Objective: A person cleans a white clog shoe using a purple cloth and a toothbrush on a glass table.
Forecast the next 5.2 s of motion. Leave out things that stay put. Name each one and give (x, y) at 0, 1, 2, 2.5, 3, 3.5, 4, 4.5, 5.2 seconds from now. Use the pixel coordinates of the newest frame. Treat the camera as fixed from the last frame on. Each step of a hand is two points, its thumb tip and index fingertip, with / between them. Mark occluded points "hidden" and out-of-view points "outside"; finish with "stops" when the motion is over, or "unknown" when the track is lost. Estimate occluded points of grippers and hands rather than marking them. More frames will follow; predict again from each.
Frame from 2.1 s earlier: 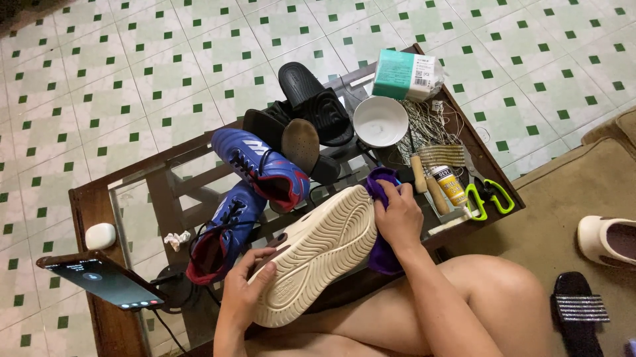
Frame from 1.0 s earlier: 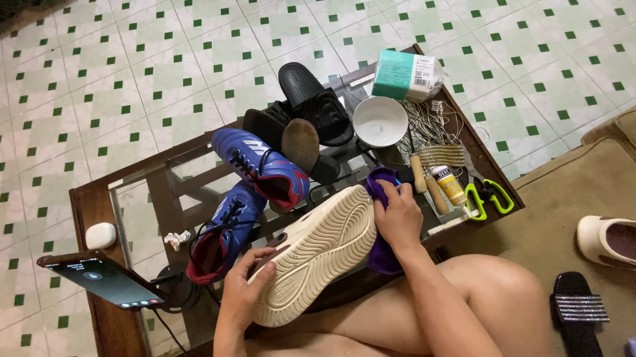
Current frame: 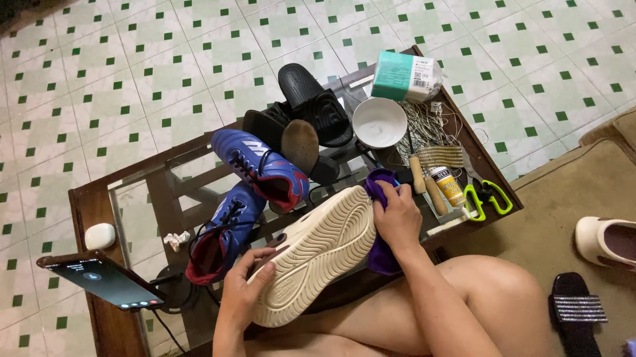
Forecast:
white clog shoe: (314, 257) (311, 256) (307, 256) (316, 255) (314, 252) (323, 241) (323, 250) (325, 244) (328, 237)
purple cloth: (379, 221) (363, 200) (346, 224) (380, 225) (340, 261) (300, 245) (279, 315) (271, 298) (273, 292)
left hand: (272, 263)/(277, 255) (275, 262)/(280, 247) (273, 258)/(280, 244) (273, 263)/(280, 249) (273, 263)/(280, 249) (251, 257)/(284, 252) (243, 256)/(284, 255) (222, 276)/(261, 247) (250, 254)/(261, 265)
right hand: (378, 203)/(378, 182) (361, 212)/(363, 194) (349, 199)/(352, 184) (383, 191)/(389, 196) (330, 283)/(334, 276) (283, 271)/(294, 249) (283, 349)/(292, 334) (277, 316)/(279, 264) (317, 271)/(295, 246)

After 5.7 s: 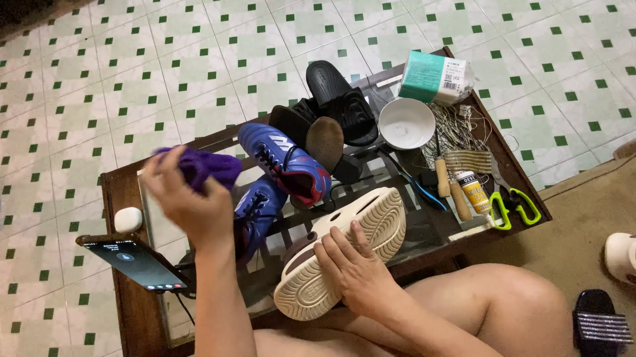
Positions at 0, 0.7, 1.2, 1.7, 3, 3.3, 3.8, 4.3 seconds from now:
white clog shoe: (341, 248) (350, 251) (336, 253) (361, 252) (345, 252) stops
purple cloth: (207, 170) (314, 251) (364, 203) (340, 245) (327, 321) (256, 216) (249, 200) (221, 179)
blue and white toothbrush: (413, 182) (413, 182) (413, 182) (413, 182) (413, 182) (411, 185) (422, 191) (426, 245)
left hand: (195, 174)/(183, 149) (312, 259)/(317, 240) (418, 211)/(426, 194) (343, 228)/(338, 232) (315, 322)/(318, 308) (245, 206)/(233, 201) (271, 233)/(271, 221) (344, 244)/(353, 243)
right hand: (339, 279)/(318, 244) (349, 289)/(330, 272) (343, 306)/(333, 293) (348, 303)/(329, 280) (431, 231)/(423, 214) (415, 201)/(422, 192) (424, 204)/(434, 199) (439, 264)/(442, 251)

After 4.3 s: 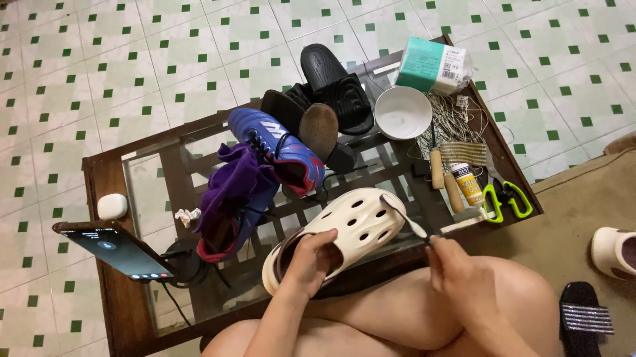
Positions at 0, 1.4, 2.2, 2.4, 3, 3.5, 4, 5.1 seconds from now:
white clog shoe: (336, 238) (325, 236) stops
blue and white toothbrush: (421, 234) (377, 263) (360, 270) (415, 220) (441, 180) (422, 129) (427, 127) (420, 203)
left hand: (337, 233)/(345, 232) (355, 261)/(346, 279) (357, 258)/(358, 261) (354, 256)/(358, 262) (352, 253)/(352, 265) (356, 243)/(344, 216) (354, 242)/(342, 216) (356, 246)/(342, 222)
right hand: (431, 254)/(434, 240) (415, 276)/(405, 256) (409, 273)/(396, 259) (432, 240)/(435, 226) (452, 199)/(454, 192) (436, 147)/(436, 147) (447, 157)/(444, 167) (423, 249)/(421, 233)

